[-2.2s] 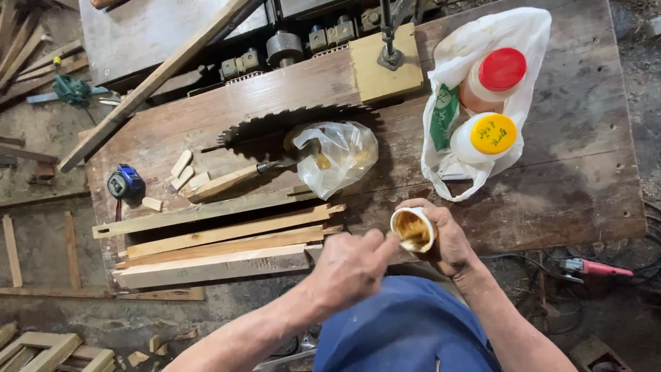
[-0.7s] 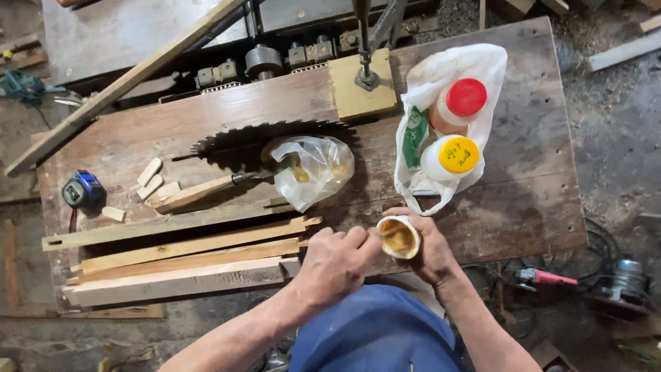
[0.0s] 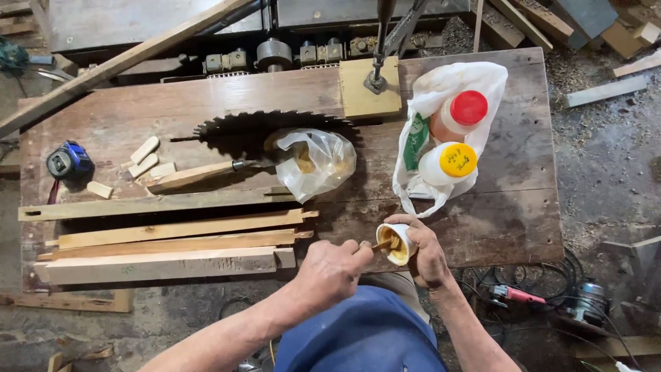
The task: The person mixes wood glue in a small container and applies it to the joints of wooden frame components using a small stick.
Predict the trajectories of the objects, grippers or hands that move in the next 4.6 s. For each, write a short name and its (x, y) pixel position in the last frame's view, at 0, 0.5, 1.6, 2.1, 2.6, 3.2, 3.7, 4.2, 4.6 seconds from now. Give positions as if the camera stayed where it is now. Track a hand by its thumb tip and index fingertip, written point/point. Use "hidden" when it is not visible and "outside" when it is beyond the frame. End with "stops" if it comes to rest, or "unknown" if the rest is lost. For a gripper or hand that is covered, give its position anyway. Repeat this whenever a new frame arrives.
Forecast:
small white glue cup: (396, 243) (394, 238) (307, 295) (159, 364) (44, 366) outside outside outside outside
small flat wooden glue stick: (380, 246) (384, 253) (286, 310) outside outside outside outside outside outside
left hand: (352, 261)/(362, 253) (364, 265)/(370, 257) (269, 344)/(278, 326) outside outside outside outside outside outside
right hand: (407, 235)/(387, 222) (401, 223)/(383, 220) (302, 285)/(291, 292) (144, 353)/(147, 362) (3, 356)/(42, 360) outside outside outside outside

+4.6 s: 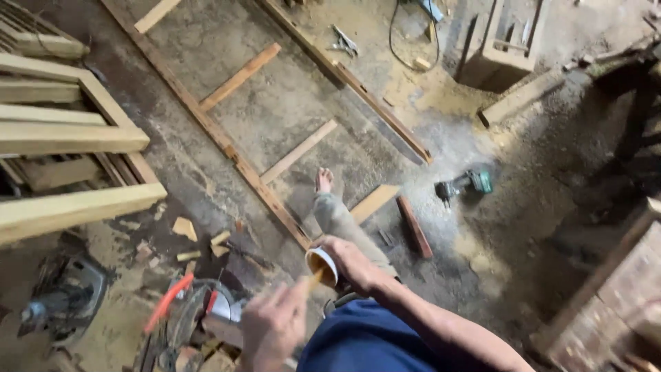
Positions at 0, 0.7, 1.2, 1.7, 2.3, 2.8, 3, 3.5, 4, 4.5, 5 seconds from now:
small white glue cup: (322, 268) (248, 29) outside outside outside outside outside outside outside outside outside
small flat wooden glue stick: (313, 281) (201, 4) outside outside outside outside outside outside outside outside outside
left hand: (298, 291)/(308, 276) (188, 22)/outside outside outside outside outside outside outside outside outside outside
right hand: (324, 240)/(310, 251) (251, 3)/(232, 24) outside outside outside outside outside outside outside outside outside

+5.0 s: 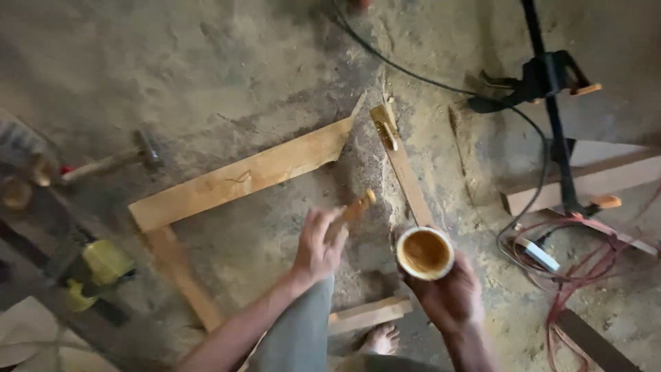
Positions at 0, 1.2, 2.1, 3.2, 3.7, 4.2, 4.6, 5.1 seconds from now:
small flat wooden glue stick: (351, 214) (337, 168) (338, 172) (340, 160) (343, 153) (354, 126) hidden hidden
left hand: (344, 231)/(343, 213) (342, 180)/(333, 171) (341, 188)/(338, 183) (337, 177)/(336, 171) (339, 171)/(337, 167) (338, 147)/(344, 130) (339, 122)/(337, 130) (363, 127)/(341, 123)
right hand: (445, 248)/(426, 232) (458, 239)/(437, 227) (451, 230)/(431, 220) (444, 232)/(423, 222) (450, 237)/(430, 224) stops

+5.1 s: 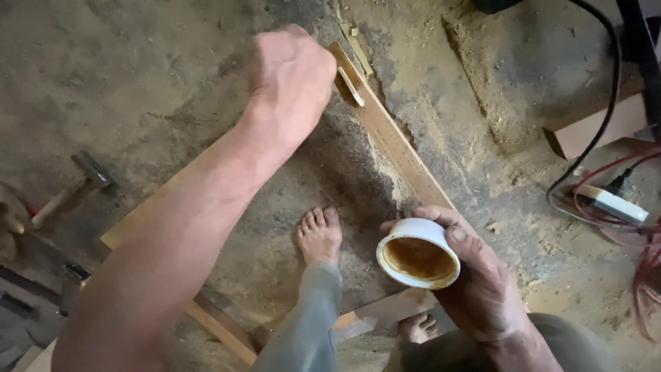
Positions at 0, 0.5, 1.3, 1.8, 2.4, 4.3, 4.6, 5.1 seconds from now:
small white glue cup: (418, 254) (410, 247) (415, 250) (429, 255) (433, 257) (545, 241) (531, 238) (534, 234)
small flat wooden glue stick: hidden hidden hidden (309, 92) (311, 86) (288, 134) (302, 80) (309, 81)
left hand: (316, 83)/(277, 85) (310, 77)/(289, 90) (296, 108)/(279, 90) (281, 160)/(283, 133) (288, 158)/(280, 140) (267, 130)/(291, 132) (278, 98)/(267, 109) (283, 119)/(284, 123)
right hand: (452, 231)/(413, 215) (444, 224)/(404, 210) (449, 228)/(408, 210) (467, 235)/(420, 216) (471, 237)/(425, 216) (616, 232)/(546, 191) (593, 226)/(533, 191) (595, 224)/(534, 188)

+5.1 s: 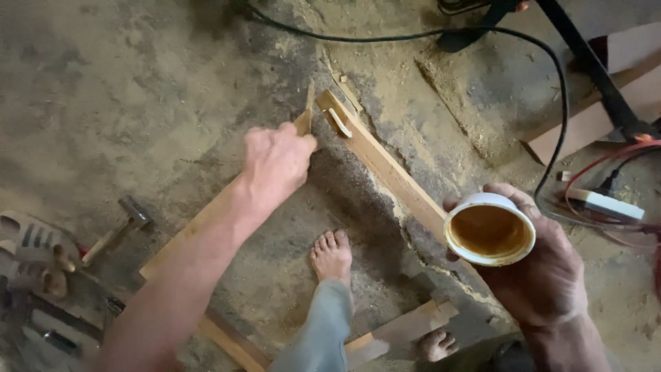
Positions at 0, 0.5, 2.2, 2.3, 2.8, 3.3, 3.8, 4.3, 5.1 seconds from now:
small white glue cup: (490, 230) (478, 230) hidden hidden hidden outside outside hidden outside
small flat wooden glue stick: (309, 124) (299, 191) hidden hidden hidden hidden outside outside hidden
left hand: (290, 156)/(291, 160) (271, 215)/(281, 206) unknown
right hand: (531, 216)/(486, 193) (511, 204)/(488, 189) (447, 345)/(444, 334) outside/(458, 361) unknown

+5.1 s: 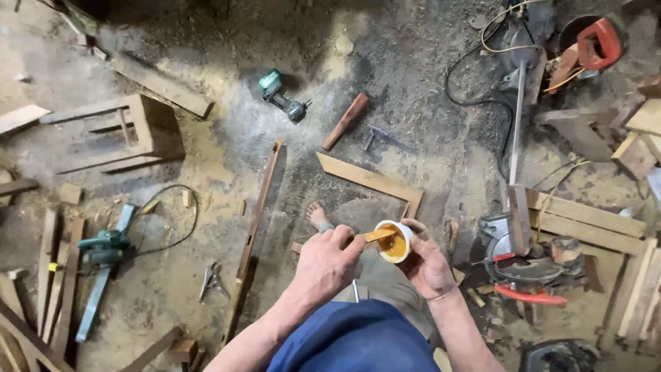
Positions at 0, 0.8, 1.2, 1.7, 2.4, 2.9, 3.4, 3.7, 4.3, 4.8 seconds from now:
small white glue cup: (393, 242) (385, 184) (345, 178) (317, 182) (309, 175) stops
small flat wooden glue stick: (374, 237) (362, 195) (325, 185) (306, 187) (277, 154) (277, 149) (279, 148) (278, 148) (278, 154) (279, 156)
left hand: (355, 248)/(360, 249) (360, 202)/(355, 193) (327, 188)/(322, 183) (305, 192)/(308, 195) (273, 160)/(274, 159) (274, 156)/(272, 155) (278, 156)/(275, 155) (275, 156)/(274, 155) (280, 152)/(278, 150) (280, 156)/(280, 152)
right hand: (412, 238)/(404, 224) (398, 173)/(387, 167) (353, 168)/(346, 166) (322, 176)/(316, 174) (317, 181)/(313, 175) (319, 181)/(315, 179) (318, 182)/(314, 182) (318, 181)/(314, 179) (276, 169)/(278, 161) (276, 170)/(279, 163)

